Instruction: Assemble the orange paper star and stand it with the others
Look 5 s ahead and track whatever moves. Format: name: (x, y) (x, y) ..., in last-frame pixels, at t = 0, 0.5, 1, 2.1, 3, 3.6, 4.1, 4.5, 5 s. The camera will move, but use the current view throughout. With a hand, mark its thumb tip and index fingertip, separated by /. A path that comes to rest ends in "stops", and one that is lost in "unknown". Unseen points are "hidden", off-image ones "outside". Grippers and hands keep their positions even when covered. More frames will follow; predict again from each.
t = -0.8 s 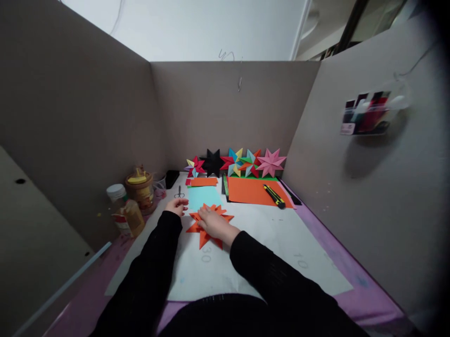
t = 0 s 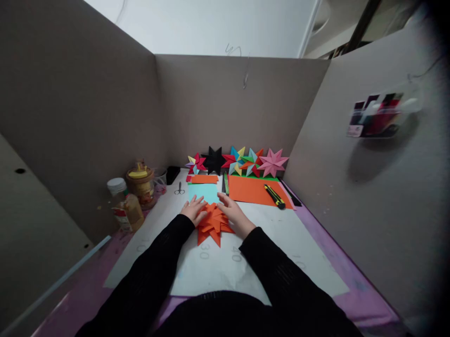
orange paper star: (213, 222) (215, 221) (209, 220) (210, 225) (208, 225) (213, 221) (213, 227) (211, 218) (207, 207)
left hand: (206, 213)/(208, 204) (214, 229)/(215, 215) (213, 231)/(206, 211) (213, 232)/(204, 208) (192, 209)/(192, 208) (209, 234)/(213, 220) (206, 228)/(210, 217) (197, 207)/(187, 195) (200, 210)/(200, 207)
right hand: (218, 204)/(215, 196) (224, 210)/(222, 200) (206, 231)/(207, 214) (199, 215)/(201, 204) (200, 210)/(201, 199) (230, 204)/(231, 209) (222, 216)/(221, 219) (221, 217)/(218, 214) (220, 212)/(217, 211)

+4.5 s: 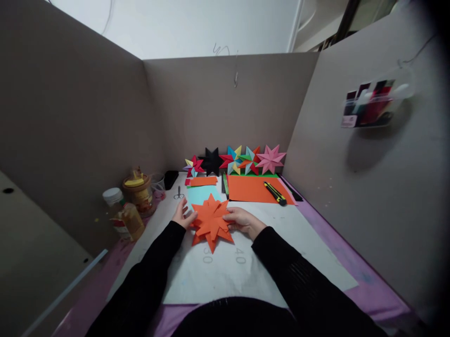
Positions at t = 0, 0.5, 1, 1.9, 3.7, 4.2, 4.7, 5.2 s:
orange paper star: (212, 220) (207, 210) (209, 216) (205, 229) (216, 207) (221, 204) stops
left hand: (197, 211)/(186, 199) (200, 214)/(200, 210) (202, 221)/(201, 215) (196, 216)/(196, 213) unknown
right hand: (222, 219)/(219, 215) (220, 214)/(217, 213) (222, 221)/(215, 215) (218, 228)/(208, 220) (228, 207)/(223, 204) (230, 206)/(225, 202) stops

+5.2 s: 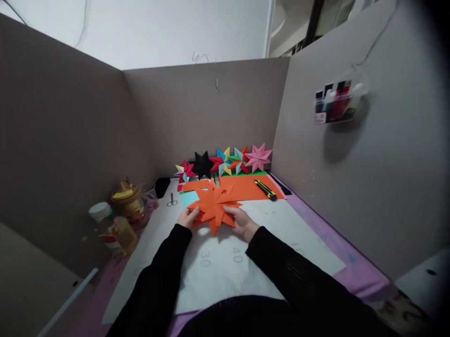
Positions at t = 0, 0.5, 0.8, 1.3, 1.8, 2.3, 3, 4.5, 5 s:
orange paper star: (214, 205) (210, 207) (210, 205) (205, 203) (208, 208) (207, 204) (209, 208) stops
left hand: (200, 206)/(201, 204) (209, 214)/(208, 210) (208, 215)/(208, 209) (203, 212)/(200, 205) (209, 214)/(209, 214) (208, 214)/(206, 209) (208, 217)/(208, 213) unknown
right hand: (223, 207)/(218, 203) (220, 211)/(215, 206) (222, 208)/(217, 205) (228, 206)/(230, 194) (221, 216)/(217, 216) stops

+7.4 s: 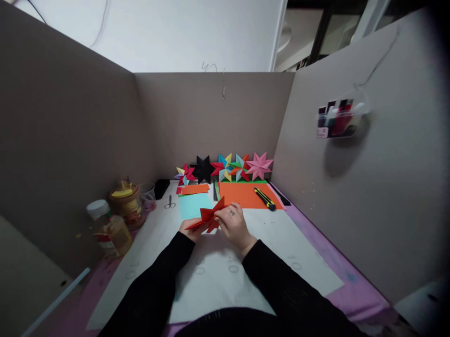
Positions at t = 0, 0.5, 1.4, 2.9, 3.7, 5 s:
right hand: (218, 218)/(215, 216) (218, 219)/(214, 217) (216, 222)/(212, 221) (225, 214)/(221, 208) (231, 204)/(234, 193) (223, 215)/(221, 206)

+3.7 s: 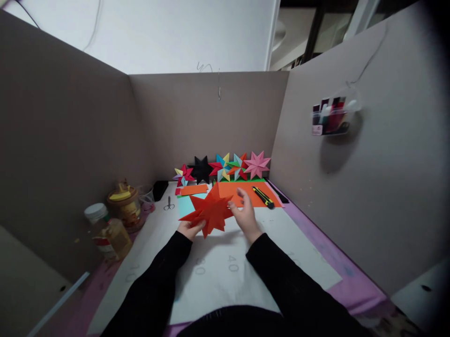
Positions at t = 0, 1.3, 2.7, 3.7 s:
right hand: (229, 204)/(232, 192) (221, 215)/(219, 206) (220, 218)/(215, 216) (216, 219)/(214, 216)

